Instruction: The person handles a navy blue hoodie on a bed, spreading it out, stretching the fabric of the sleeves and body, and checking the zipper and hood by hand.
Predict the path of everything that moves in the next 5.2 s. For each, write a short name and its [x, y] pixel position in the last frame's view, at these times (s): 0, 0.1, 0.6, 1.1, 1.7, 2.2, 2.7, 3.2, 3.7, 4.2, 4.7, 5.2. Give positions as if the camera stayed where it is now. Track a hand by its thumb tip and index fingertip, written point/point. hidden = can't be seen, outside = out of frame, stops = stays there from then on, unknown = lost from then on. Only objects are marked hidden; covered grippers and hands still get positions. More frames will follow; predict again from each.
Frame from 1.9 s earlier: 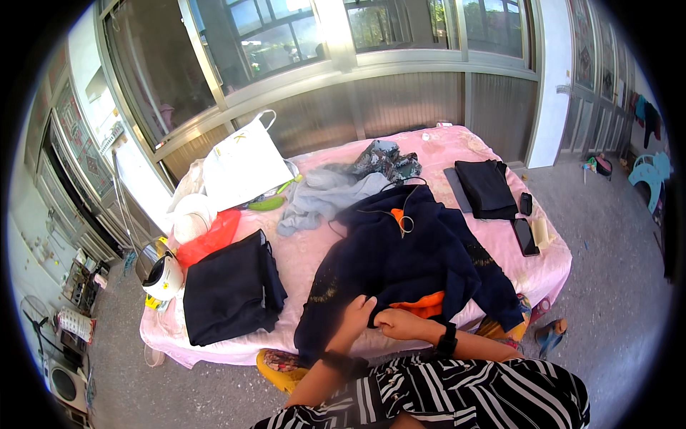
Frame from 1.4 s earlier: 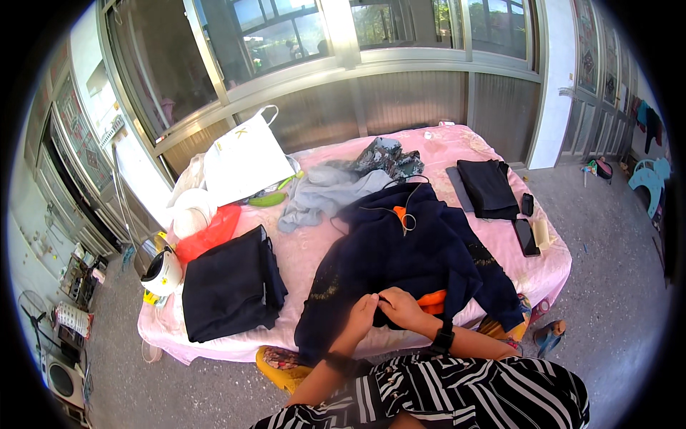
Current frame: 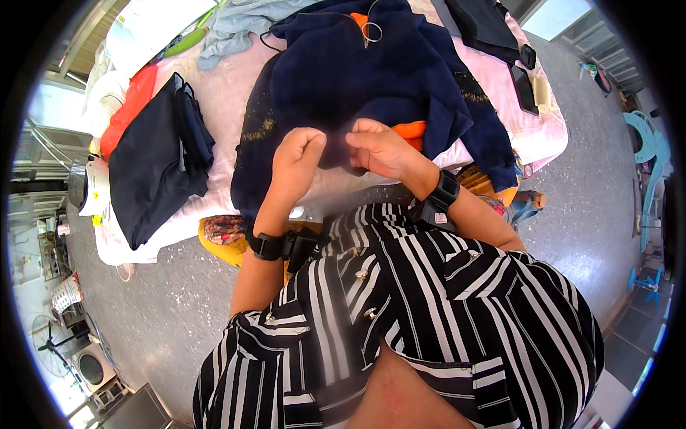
left hand: [321, 139]/[321, 141] [323, 140]/[324, 138] [332, 142]/[331, 138] [328, 136]/[328, 134] [314, 134]/[317, 137] [331, 144]/[330, 143] [295, 179]/[291, 183] [298, 205]/[300, 205] [322, 154]/[318, 147] [321, 151]/[319, 149] [328, 151]/[318, 142] [329, 151]/[320, 144]
right hand: [347, 133]/[352, 137] [345, 136]/[349, 140] [344, 146]/[354, 150] [345, 150]/[357, 151] [343, 149]/[354, 149] [344, 152]/[353, 151] [355, 130]/[355, 133] [364, 125]/[350, 121] [360, 138]/[349, 132] [357, 139]/[353, 136] [344, 134]/[341, 124] [342, 145]/[339, 120]

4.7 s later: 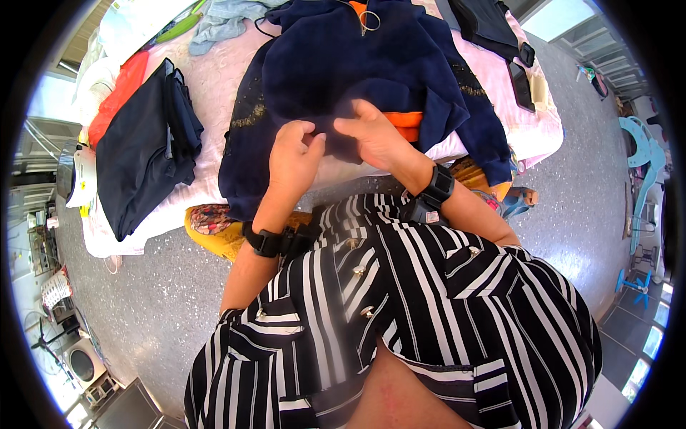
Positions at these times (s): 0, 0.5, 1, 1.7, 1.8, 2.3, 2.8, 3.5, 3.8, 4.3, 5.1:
left hand: [320, 138]/[310, 129] [322, 138]/[313, 130] [315, 137]/[313, 133] [305, 133]/[308, 133] [311, 136]/[312, 133] [322, 135]/[321, 126] [305, 135]/[306, 132] [303, 190]/[301, 195] [304, 195]/[302, 193] [316, 161]/[313, 157] [321, 163]/[320, 154]
right hand: [338, 120]/[335, 111] [335, 133]/[333, 107] [333, 135]/[332, 106] [339, 132]/[333, 102] [337, 133]/[333, 101] [335, 137]/[336, 98] [335, 134]/[336, 98] [350, 114]/[343, 92] [351, 111]/[344, 96] [338, 187]/[340, 186] [350, 134]/[337, 147]

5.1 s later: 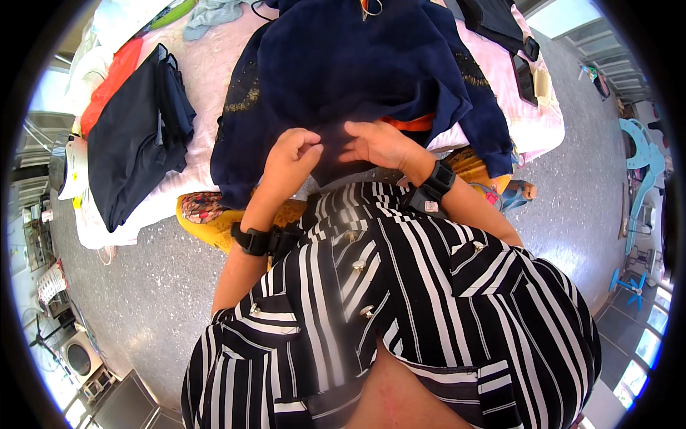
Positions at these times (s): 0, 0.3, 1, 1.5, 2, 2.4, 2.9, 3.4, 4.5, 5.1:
left hand: [317, 149]/[316, 140] [328, 150]/[323, 137] [321, 141]/[320, 135] [308, 132]/[308, 132] [325, 132]/[321, 130] [326, 134]/[323, 129] [309, 130]/[309, 130] [330, 134]/[329, 132] [328, 136]/[326, 137] [334, 133]/[333, 127]
right hand: [348, 119]/[334, 132] [349, 120]/[336, 137] [345, 122]/[337, 138] [353, 107]/[339, 124] [353, 105]/[343, 119] [350, 107]/[339, 123] [350, 107]/[337, 122] [349, 110]/[341, 128] [344, 116]/[337, 134] [346, 121]/[338, 136]

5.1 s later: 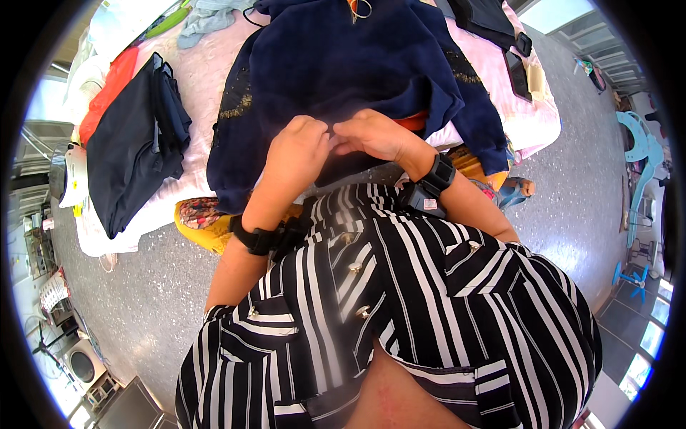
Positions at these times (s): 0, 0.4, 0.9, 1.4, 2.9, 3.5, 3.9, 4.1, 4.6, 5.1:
left hand: [324, 135]/[323, 130] [327, 140]/[317, 139] [316, 128]/[313, 126] [280, 187]/[276, 189] [317, 142]/[315, 134] [330, 139]/[333, 124] [330, 144]/[328, 141] [317, 131]/[318, 137] [330, 132]/[328, 126] [337, 135]/[330, 133]
right hand: [336, 124]/[329, 139] [331, 127]/[330, 140] [355, 105]/[360, 111] [377, 85]/[376, 86] [374, 118]/[344, 115] [381, 114]/[350, 110] [380, 122]/[352, 121] [380, 114]/[346, 113] [384, 113]/[352, 111] [374, 122]/[351, 118]

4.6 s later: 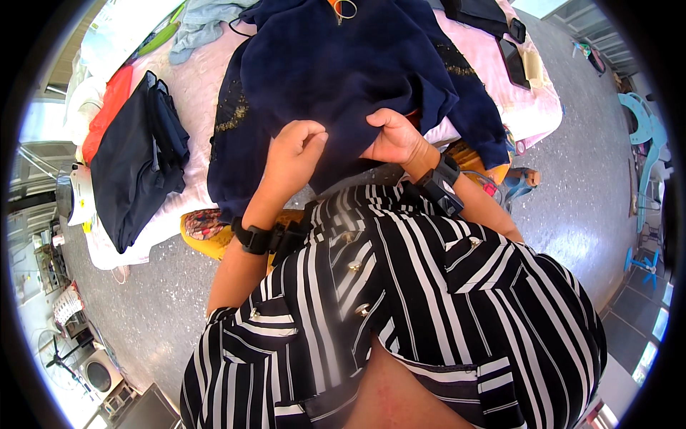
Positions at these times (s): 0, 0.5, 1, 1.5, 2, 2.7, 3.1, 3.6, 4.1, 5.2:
navy blue hoodie with orange lining: [332, 65] [333, 67] [333, 66] [333, 66] [332, 66] [333, 67] [332, 67] [333, 66] [325, 82] [330, 67]
left hand: [322, 139]/[319, 133] [328, 141]/[322, 140] [314, 136]/[316, 142] [316, 138]/[316, 135] [310, 138]/[310, 143] [319, 137]/[317, 133] [310, 142]/[309, 139] [315, 144]/[316, 137] [164, 243]/[170, 243] [173, 267]/[180, 269]

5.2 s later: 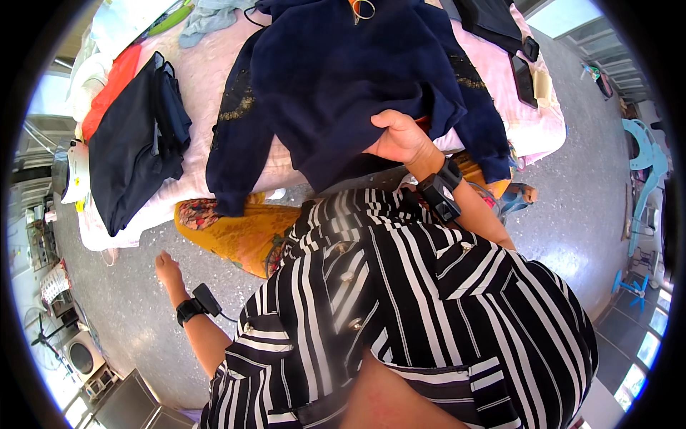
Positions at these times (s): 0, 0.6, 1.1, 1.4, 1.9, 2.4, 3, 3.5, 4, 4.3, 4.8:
navy blue hoodie with orange lining: [344, 66] [344, 69] [343, 69] [344, 69] [341, 70] [350, 72] [359, 76] [360, 80] [360, 82] [359, 86] [352, 104]
left hand: [164, 253]/[170, 256] [276, 147]/[274, 138] [323, 133]/[326, 126] [323, 133]/[325, 129] [315, 138]/[317, 137] [228, 156]/[212, 142] [159, 109]/[156, 90] [132, 99]/[128, 87] [305, 198]/[290, 158] [297, 179]/[291, 154] [264, 213]/[265, 205]
right hand: [376, 117]/[345, 110] [375, 118]/[347, 113] [375, 122]/[347, 117] [374, 122]/[346, 116] [364, 143]/[350, 149] [474, 104]/[466, 103] [491, 120]/[494, 116] [555, 90]/[558, 87] [447, 168]/[450, 137] [459, 138]/[464, 120] [438, 191]/[436, 186]

